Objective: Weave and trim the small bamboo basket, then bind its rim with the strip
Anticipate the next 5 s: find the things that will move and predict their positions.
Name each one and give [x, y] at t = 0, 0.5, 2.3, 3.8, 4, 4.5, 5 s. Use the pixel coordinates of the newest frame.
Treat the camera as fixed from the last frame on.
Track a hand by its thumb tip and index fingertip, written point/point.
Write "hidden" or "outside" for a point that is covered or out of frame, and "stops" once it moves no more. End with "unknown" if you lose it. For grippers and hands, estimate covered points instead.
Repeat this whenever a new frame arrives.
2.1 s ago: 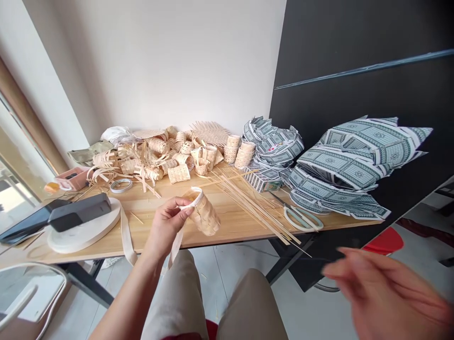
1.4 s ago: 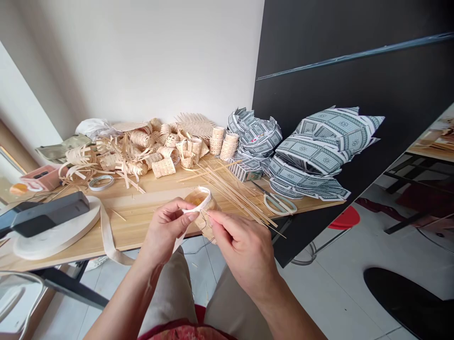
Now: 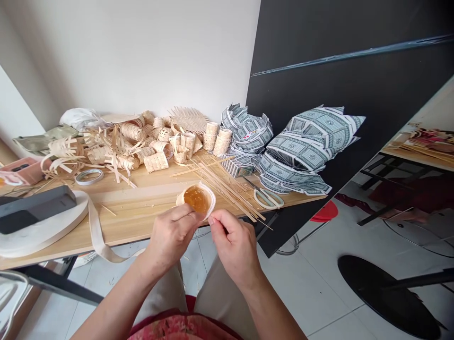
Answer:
small woven bamboo basket: [197, 202] [198, 203] [191, 228] [214, 243] [215, 244] [211, 244] [208, 242]
white binding strip: [121, 259] [121, 259] [149, 255] [203, 229] [197, 230] [181, 234] [172, 236]
needle with dark thread: [207, 219] [206, 223] [326, 205] hidden hidden hidden hidden
left hand: [200, 217]/[204, 219] [197, 218]/[203, 220] [193, 224]/[192, 223] [203, 232]/[196, 232] [200, 229]/[196, 226] [201, 216]/[201, 221] [207, 223]/[206, 223]
right hand: [215, 216]/[211, 231] [211, 222]/[210, 236] [341, 198]/[351, 194] [224, 233]/[230, 244] [226, 236]/[232, 246] [224, 236]/[228, 246] [221, 233]/[226, 242]

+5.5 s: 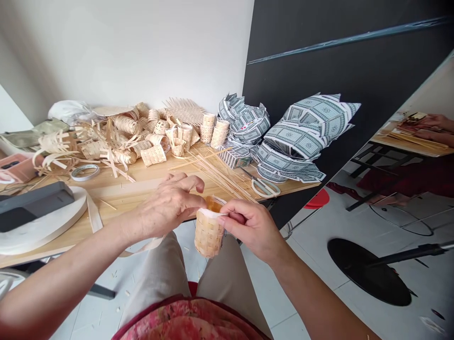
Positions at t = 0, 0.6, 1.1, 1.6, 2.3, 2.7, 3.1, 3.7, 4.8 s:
small woven bamboo basket: [209, 230] [205, 229] [200, 228] [195, 226] [195, 192] [193, 199] [190, 199] [194, 207] [210, 228]
white binding strip: [152, 245] [161, 244] [160, 248] [159, 246] [157, 239] [172, 201] [172, 202] [178, 197] [162, 248]
needle with dark thread: hidden hidden hidden hidden [226, 200] [217, 213] [205, 212] [205, 213] hidden
left hand: [202, 206]/[205, 214] [199, 208]/[208, 213] [210, 212]/[201, 218] [201, 207]/[202, 212] [196, 210]/[197, 216] [191, 225]/[190, 229] [192, 227]/[184, 234] [196, 224]/[199, 231] [212, 229]/[213, 239]
right hand: [219, 216]/[227, 227] [217, 212]/[224, 220] [212, 215]/[219, 223] [206, 215]/[213, 219] [239, 208]/[225, 201] [236, 206]/[225, 220] [212, 209]/[214, 224] [208, 212]/[213, 224] [215, 221]/[219, 234]

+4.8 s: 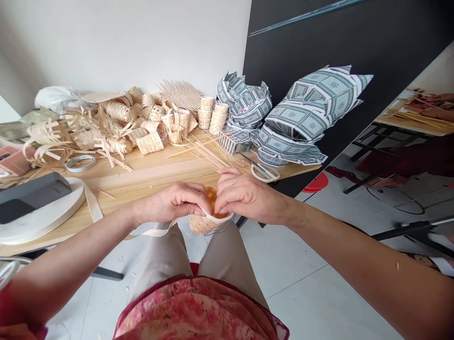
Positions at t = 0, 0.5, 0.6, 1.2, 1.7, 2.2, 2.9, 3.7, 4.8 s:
small woven bamboo basket: [209, 212] [207, 210] [206, 209] [201, 205] [196, 184] [191, 179] [178, 178] [181, 171] [168, 169]
white binding strip: [160, 232] [160, 231] [160, 229] [158, 233] [153, 227] [151, 228] [147, 227] [120, 231] [147, 221]
needle with dark thread: hidden hidden hidden hidden [200, 179] [192, 191] [174, 216] [215, 183] [279, 189]
left hand: [210, 212]/[212, 222] [209, 208]/[211, 216] [208, 208]/[210, 216] [205, 207]/[207, 215] [195, 195]/[205, 187] [192, 188]/[202, 183] [178, 186]/[189, 184] [181, 186]/[190, 180] [159, 172]/[161, 173]
right hand: [213, 205]/[217, 217] [213, 204]/[214, 212] [212, 202]/[215, 212] [201, 199]/[217, 209] [210, 181]/[209, 186] [196, 191]/[196, 200] [182, 211]/[172, 225] [214, 183]/[209, 190] [279, 194]/[273, 189]

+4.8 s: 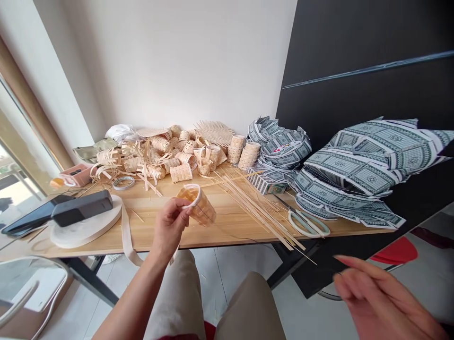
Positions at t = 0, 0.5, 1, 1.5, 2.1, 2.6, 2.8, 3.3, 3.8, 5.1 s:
small woven bamboo basket: [199, 205] [214, 216] [217, 218] [215, 217] [216, 220] [214, 219] [219, 224] [220, 228] [230, 240] [229, 256]
white binding strip: [172, 256] [190, 254] [192, 255] [192, 252] [151, 266] [148, 265] [153, 263] [146, 265] [173, 280] [181, 270]
needle with dark thread: [332, 258] [218, 219] [220, 222] [219, 223] [229, 243] [226, 247] [232, 246] [229, 245] [288, 220] [353, 223]
left hand: [191, 207]/[192, 208] [207, 217]/[203, 220] [210, 220]/[207, 224] [210, 221]/[209, 226] [221, 237]/[225, 239] [215, 235]/[222, 236] [219, 241]/[228, 242] [225, 256]/[229, 253] [231, 253]/[234, 260] [236, 248]/[233, 245]
right hand: [333, 264]/[322, 254] [232, 226]/[218, 226] [235, 229]/[220, 230] [234, 230]/[220, 229] [239, 245]/[235, 259] [234, 244]/[232, 255] [236, 243]/[233, 255] [236, 244]/[231, 252] [288, 217]/[287, 226] [355, 203]/[382, 220]

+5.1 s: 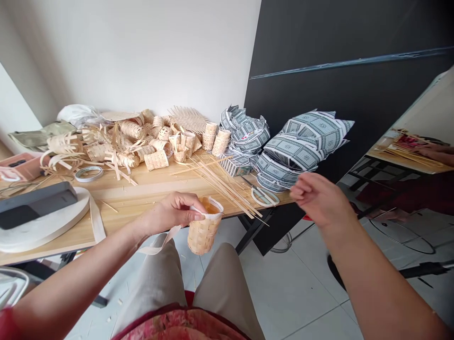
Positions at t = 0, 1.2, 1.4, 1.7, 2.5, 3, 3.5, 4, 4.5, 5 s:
small woven bamboo basket: [204, 227] [216, 241] [218, 243] [217, 244] [215, 235] [214, 240] [211, 238] [205, 227] [199, 215] [196, 208]
white binding strip: [160, 246] [177, 232] [179, 234] [180, 231] [169, 236] [175, 243] [170, 246] [161, 240] [159, 241] [158, 241]
needle with dark thread: [292, 189] hidden hidden hidden hidden hidden hidden hidden hidden [225, 203]
left hand: [209, 219]/[207, 218] [205, 214]/[198, 209] [208, 212]/[202, 210] [211, 214]/[207, 214] [210, 213]/[208, 215] [206, 221]/[204, 224] [203, 221]/[208, 220] [216, 209]/[199, 215] [210, 210]/[202, 214] [202, 207]/[199, 211]
right hand: [294, 174]/[309, 184] [224, 227]/[231, 235] [225, 225]/[233, 234] [227, 228]/[236, 235] [225, 223]/[229, 232] [223, 224]/[230, 233] [221, 223]/[225, 230] [214, 216]/[218, 224] [208, 213]/[208, 212] [231, 201]/[226, 209]

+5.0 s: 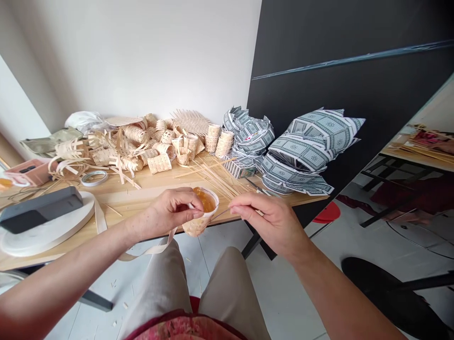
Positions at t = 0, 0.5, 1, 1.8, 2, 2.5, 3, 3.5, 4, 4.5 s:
small woven bamboo basket: [199, 212] [202, 223] [202, 202] [202, 207] [202, 208] [205, 212] [208, 226] [211, 229] [210, 225] [204, 208]
white binding strip: [160, 247] [164, 248] [187, 196] [188, 203] [189, 202] [191, 203] [161, 250] stops
needle with dark thread: [228, 208] [213, 213] [235, 208] [213, 217] [212, 217] [214, 220] [215, 228] [216, 232] [217, 223] [212, 208]
left hand: [205, 212]/[202, 216] [211, 213]/[207, 216] [200, 220]/[200, 224] [204, 228]/[202, 228] [203, 226]/[202, 230] [205, 232]/[205, 235] [208, 234]/[213, 243] [214, 235]/[215, 246] [213, 229]/[214, 238] [209, 212]/[208, 217]
right hand: [235, 205]/[230, 214] [216, 211]/[212, 219] [248, 208]/[235, 215] [222, 214]/[223, 227] [218, 217]/[219, 227] [219, 221]/[220, 231] [217, 225]/[218, 235] [214, 228]/[218, 239] [216, 221]/[220, 232] [214, 205]/[213, 209]

